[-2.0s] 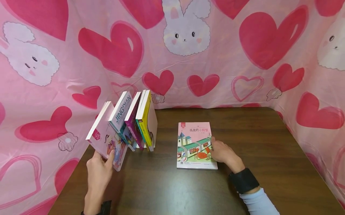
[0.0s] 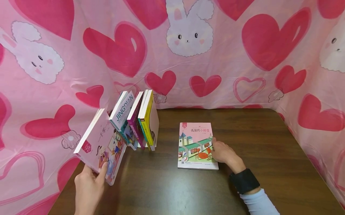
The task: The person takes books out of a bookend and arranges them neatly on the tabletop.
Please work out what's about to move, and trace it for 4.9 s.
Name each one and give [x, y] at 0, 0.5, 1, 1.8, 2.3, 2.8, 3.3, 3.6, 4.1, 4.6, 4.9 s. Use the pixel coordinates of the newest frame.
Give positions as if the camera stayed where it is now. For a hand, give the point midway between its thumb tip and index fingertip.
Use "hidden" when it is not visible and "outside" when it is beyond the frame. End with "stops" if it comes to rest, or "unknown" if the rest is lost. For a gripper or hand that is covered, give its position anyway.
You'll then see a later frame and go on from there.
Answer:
pink storybook with cartoon people: [102, 148] [101, 151] [103, 152] [110, 151] [113, 151] [116, 151] [120, 151] [123, 151] [126, 151] [132, 150] [135, 149]
left hand: [100, 163] [100, 168] [101, 168] [109, 168] [113, 167] [115, 167] [119, 166] [121, 166] [125, 166] [130, 165] [132, 163]

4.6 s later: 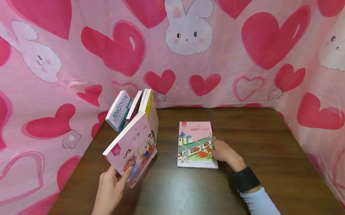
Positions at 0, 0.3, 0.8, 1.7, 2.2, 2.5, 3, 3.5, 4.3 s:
pink storybook with cartoon people: [132, 150] [135, 149] [140, 147] [147, 142] [151, 139] [154, 138] [160, 136] [165, 136] [171, 132]
left hand: [129, 165] [132, 163] [136, 158] [142, 151] [145, 148] [148, 146] [153, 143] [156, 141] [157, 131]
right hand: [213, 145] [213, 145] [212, 145] [209, 144] [199, 134] [189, 133] [181, 131] [182, 130] [189, 128]

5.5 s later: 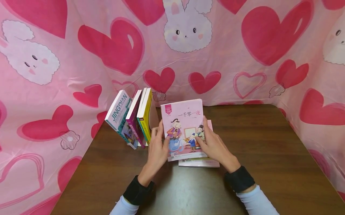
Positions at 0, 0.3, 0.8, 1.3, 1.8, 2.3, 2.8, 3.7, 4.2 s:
pink storybook with cartoon people: [184, 130] [187, 130] [191, 132] [195, 135] [197, 137] [198, 139] stops
left hand: [166, 128] [169, 128] [173, 128] [177, 129] [180, 131] [182, 133] [184, 137] [183, 139] [183, 140]
right hand: [199, 128] [203, 129] [206, 130] [208, 133] [211, 135] [211, 138] [211, 140] stops

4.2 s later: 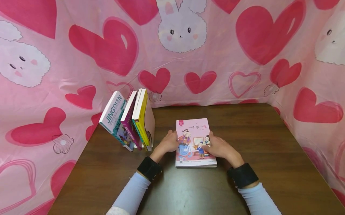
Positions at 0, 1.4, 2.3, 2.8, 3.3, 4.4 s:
left hand: [179, 141] [180, 140] [177, 149] [167, 158] [143, 153] [117, 134]

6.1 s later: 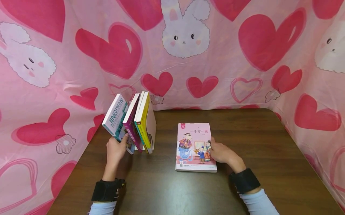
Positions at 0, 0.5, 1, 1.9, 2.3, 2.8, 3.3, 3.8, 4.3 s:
teal and white JINGDIAN book: [118, 122] [118, 122] [117, 123] [116, 125] [115, 128] [113, 131] [113, 133] [111, 136] [111, 140]
left hand: [121, 132] [121, 132] [121, 133] [118, 136] [116, 140] [115, 143] [114, 146] [112, 149] [111, 153]

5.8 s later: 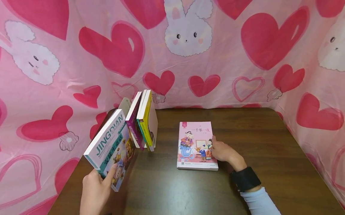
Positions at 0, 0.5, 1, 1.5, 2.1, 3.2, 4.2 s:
teal and white JINGDIAN book: [111, 150] [110, 151] [114, 151] [119, 152] [126, 152] [139, 145] [149, 137]
left hand: [110, 163] [110, 166] [113, 166] [118, 166] [125, 164] [138, 156] [147, 147]

